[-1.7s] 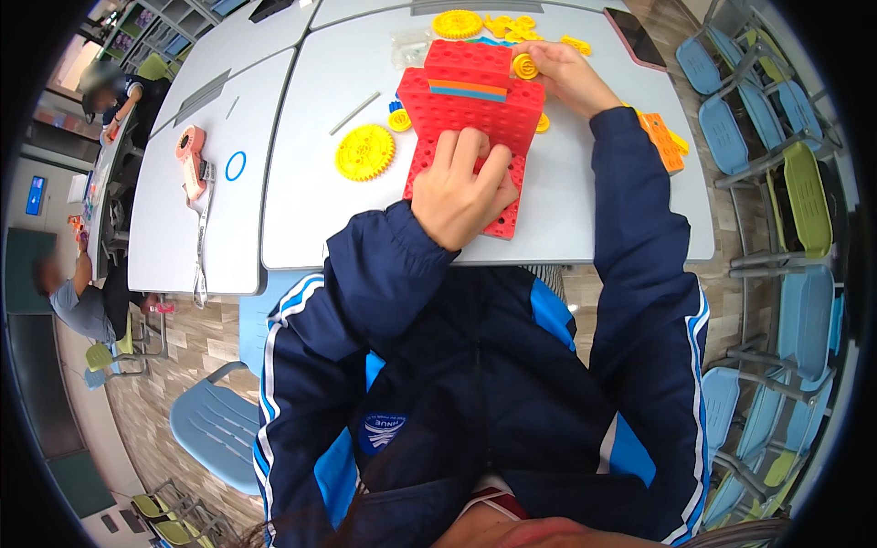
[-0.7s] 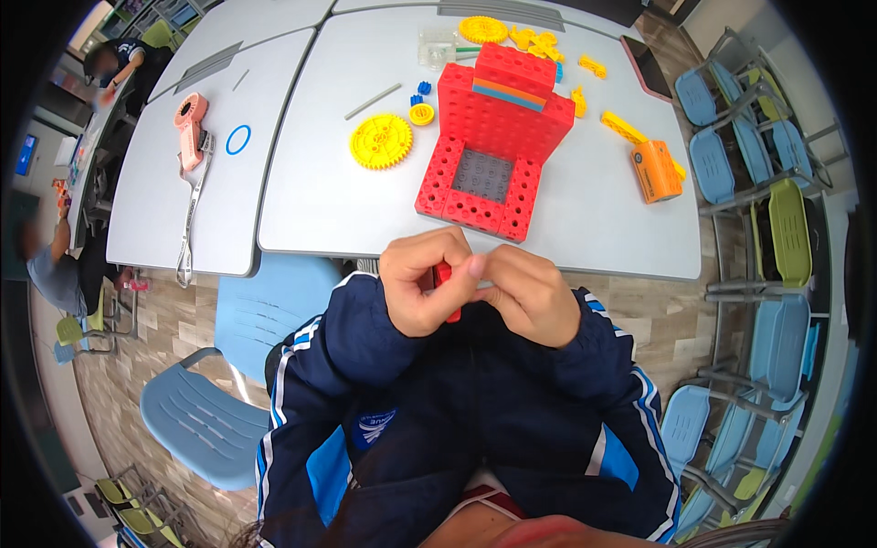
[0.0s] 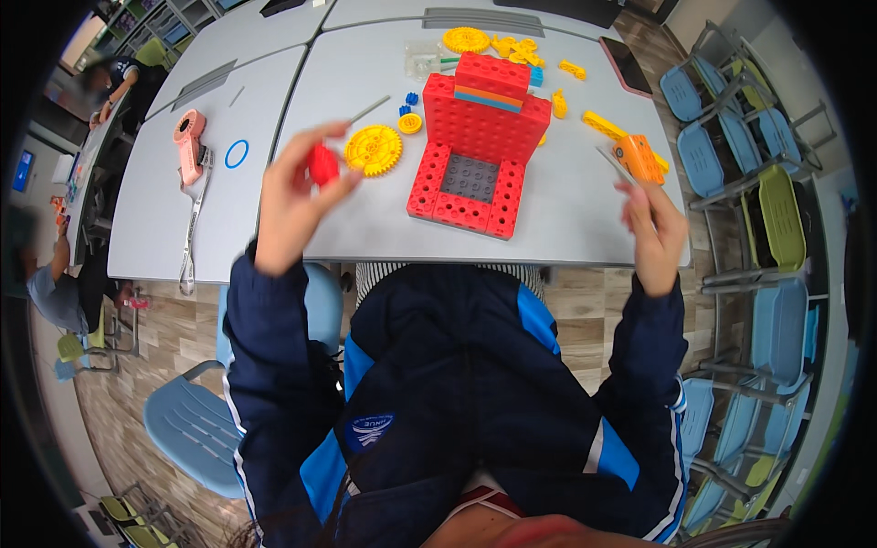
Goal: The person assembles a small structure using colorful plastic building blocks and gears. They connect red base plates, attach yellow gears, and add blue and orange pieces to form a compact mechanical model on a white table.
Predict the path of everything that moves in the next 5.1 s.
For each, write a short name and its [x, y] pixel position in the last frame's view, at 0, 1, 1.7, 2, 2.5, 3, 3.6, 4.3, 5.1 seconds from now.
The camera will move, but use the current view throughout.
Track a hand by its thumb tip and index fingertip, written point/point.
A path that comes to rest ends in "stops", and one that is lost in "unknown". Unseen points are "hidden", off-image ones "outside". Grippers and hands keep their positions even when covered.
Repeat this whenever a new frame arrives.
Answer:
red block structure with gray base: [476, 155] [476, 155] [476, 155] [476, 155] [476, 155] [476, 155] [476, 155] [476, 155] [462, 170]
red gear: [323, 164] [380, 101] stops
gray axle: [617, 167] hidden hidden [514, 112] stops
clear plastic box: [422, 59] [422, 59] [415, 61] [392, 44] [414, 43] stops
narrow yellow brick: hidden hidden hidden hidden [518, 51] [541, 53] [522, 61] stops
flat blue plate: [488, 103] [488, 103] [488, 103] hidden hidden hidden hidden hidden [470, 105]
flat orange plate: [488, 96] [488, 96] [488, 96] hidden hidden hidden hidden hidden [469, 98]
short red brick: [492, 75] [492, 75] [492, 75] [492, 75] [492, 75] [492, 75] [492, 75] [492, 75] [462, 89]
left hand: [358, 179]/[346, 129] [404, 99]/[385, 69] [425, 85]/[422, 59] [405, 64]/[396, 41] [430, 62]/[422, 23] [453, 92]/[461, 78] [454, 78]/[456, 70] [444, 72]/[452, 65] [469, 133]/[464, 71]
right hand: [630, 191]/[619, 198] [528, 116]/[524, 106] [504, 82]/[508, 65] [507, 86]/[513, 70] [528, 67]/[530, 66] [547, 66]/[538, 61] [545, 66]/[537, 62] [555, 73]/[560, 66] [446, 118]/[446, 72]

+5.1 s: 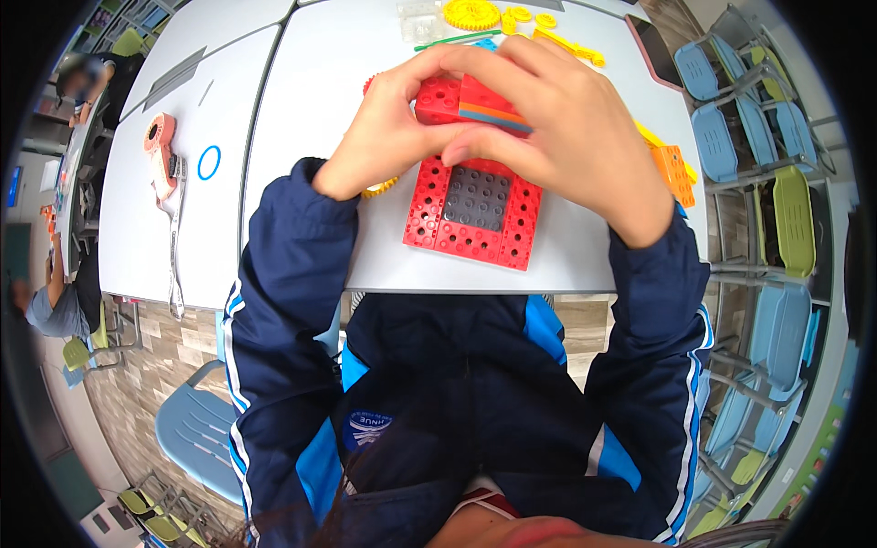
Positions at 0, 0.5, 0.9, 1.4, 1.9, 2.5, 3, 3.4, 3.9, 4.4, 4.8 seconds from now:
flat blue plate: [493, 123] [514, 87] [540, 42] outside outside outside outside outside outside outside outside
flat orange plate: [493, 114] [526, 78] [566, 38] hidden hidden outside outside outside outside outside outside
short red brick: [482, 95] [468, 91] [478, 45] outside outside outside outside [428, 55] stops
left hand: [488, 146]/[484, 63] [474, 128]/[465, 74] [483, 154]/[458, 23] outside outside outside outside outside outside outside outside
right hand: [459, 136]/[462, 73] [433, 106]/[442, 64] outside outside outside outside outside [417, 79]/[412, 51] [442, 60]/[423, 32] outside outside

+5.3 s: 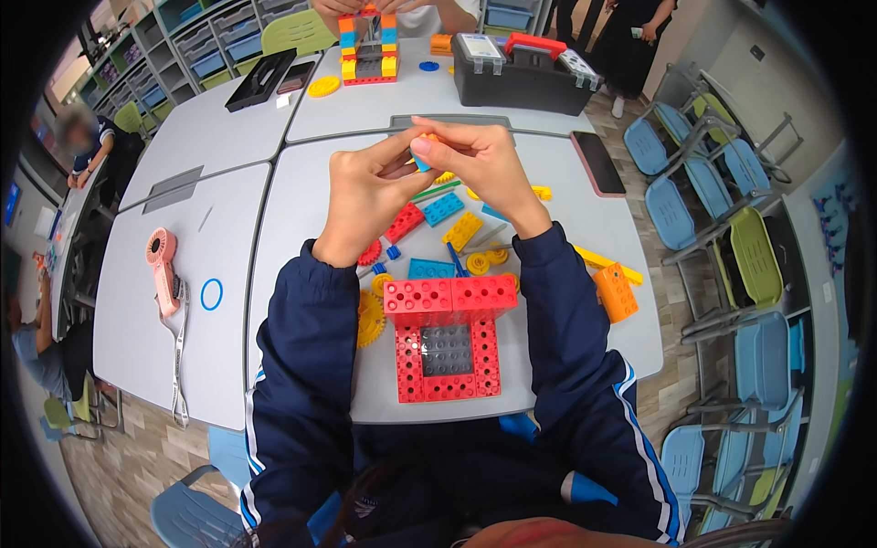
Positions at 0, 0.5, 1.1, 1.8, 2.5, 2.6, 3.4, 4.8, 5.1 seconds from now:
flat blue plate: [422, 162] [414, 143] [406, 134] [416, 177] [406, 152] [405, 147] [414, 151] [410, 157] [408, 155]
flat orange plate: [430, 140] [428, 149] [421, 180] [423, 177] hidden hidden hidden hidden hidden
left hand: [428, 172]/[423, 127] [419, 135]/[408, 120] [403, 133]/[412, 147] [400, 133]/[414, 156] [417, 148]/[410, 153] [420, 147]/[406, 148] [425, 148]/[415, 142] [431, 160]/[410, 142] [429, 156]/[411, 141]
right hand: [418, 146]/[411, 126] [426, 119]/[428, 152] [418, 133]/[414, 157] [420, 132]/[420, 159] [422, 130]/[409, 159] [420, 129]/[406, 176] [427, 133]/[409, 166] [409, 130]/[406, 186] [419, 132]/[402, 164]

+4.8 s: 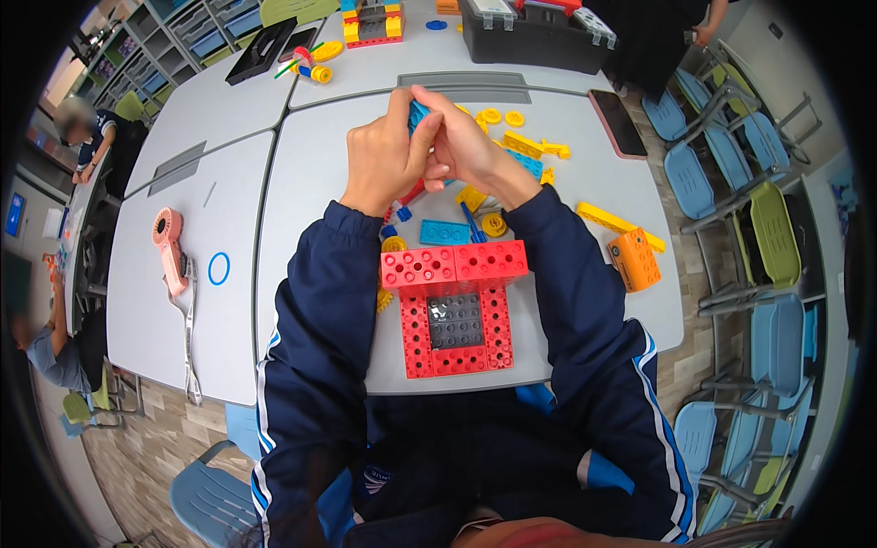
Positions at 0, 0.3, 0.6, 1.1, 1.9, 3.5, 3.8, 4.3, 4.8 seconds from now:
red block structure with gray base: [455, 308] [455, 308] [455, 308] [455, 308] [455, 308] [460, 317] [459, 314] [461, 331] [463, 320]
flat blue plate: [418, 115] [413, 116] [370, 108] [337, 154] [343, 174] stops
flat orange plate: hidden hidden [441, 104] [384, 143] [373, 173] stops
short red brick: [491, 259] [491, 259] [491, 259] [491, 259] [491, 259] [550, 109] [545, 114] [534, 124] [534, 124]
short red brick: [418, 267] [418, 267] [418, 267] [418, 267] [418, 267] [429, 267] [437, 265] [519, 164] [579, 91]
long red brick: hidden hidden hidden hidden hidden [498, 266] [503, 262] [485, 270] [468, 277]
left hand: [440, 116]/[417, 99] [437, 113]/[417, 97] [344, 89]/[373, 77] [334, 119]/[351, 130] [330, 113]/[325, 79] [458, 298]/[428, 249] [463, 298]/[437, 248] [452, 296]/[440, 266] [463, 308]/[454, 266]
right hand: [415, 86]/[414, 145] [426, 88]/[409, 122] [463, 68]/[426, 101] [376, 171]/[373, 119] [413, 130]/[392, 92] [537, 113]/[554, 99] [532, 97]/[545, 72] [388, 289]/[393, 261] [579, 71]/[577, 59]

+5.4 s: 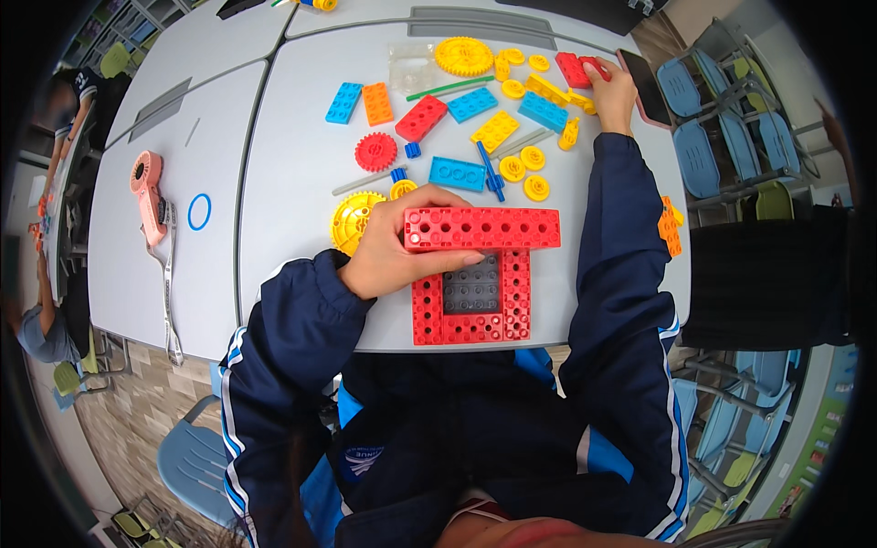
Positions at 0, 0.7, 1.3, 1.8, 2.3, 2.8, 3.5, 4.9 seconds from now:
red block structure with gray base: [474, 275] [467, 291] [467, 288] [466, 292] [467, 294] [474, 280] [474, 280] [475, 294]
long red brick: [482, 229] [440, 226] [422, 221] [430, 222] [434, 224] [528, 135] [327, 114] [282, 84]
long red brick: hidden hidden hidden hidden hidden [487, 234] [487, 234] [440, 232]
left hand: [474, 265]/[466, 216] [464, 260]/[457, 210] [454, 259]/[447, 227] [457, 266]/[454, 230] [459, 261]/[455, 230] [464, 301]/[466, 169] [302, 125]/[312, 74] [432, 256]/[432, 150]
right hand: [584, 62]/[597, 56] [431, 251]/[439, 192] [410, 249]/[433, 203] [411, 254]/[439, 206] [407, 244]/[450, 205] [482, 191]/[504, 103] [431, 256]/[374, 200] [428, 263]/[457, 212]

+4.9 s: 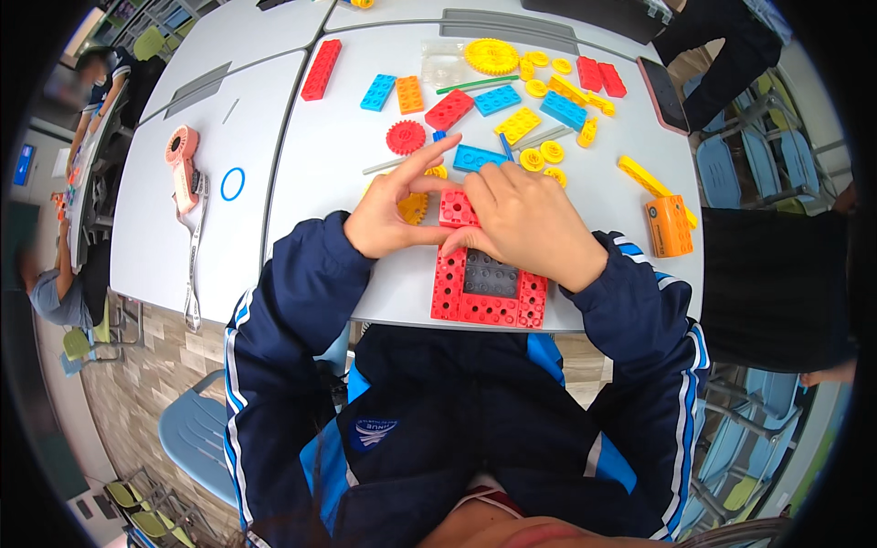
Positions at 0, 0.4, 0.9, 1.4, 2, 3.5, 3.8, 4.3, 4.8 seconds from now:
red block structure with gray base: [491, 271] [492, 273] [496, 279] [507, 298] [471, 230] [510, 279] [504, 274] [504, 282] [507, 269]
long red brick: [462, 208] [460, 202] [460, 217] [519, 231] [510, 201] [308, 129] stops
left hand: [453, 235]/[459, 136] [458, 237]/[456, 162] [457, 249]/[454, 178] [465, 256]/[467, 227] [464, 301]/[485, 187] [313, 140]/[288, 120] [458, 288]/[458, 170] [466, 257]/[470, 209] [483, 264]/[476, 187]
right hand: [449, 240]/[479, 193] [442, 227]/[486, 195] [448, 240]/[481, 205] [430, 235]/[464, 201] [445, 328]/[471, 287] [493, 261]/[500, 216] [483, 248]/[492, 199] [449, 245]/[492, 215] [469, 247]/[508, 192]

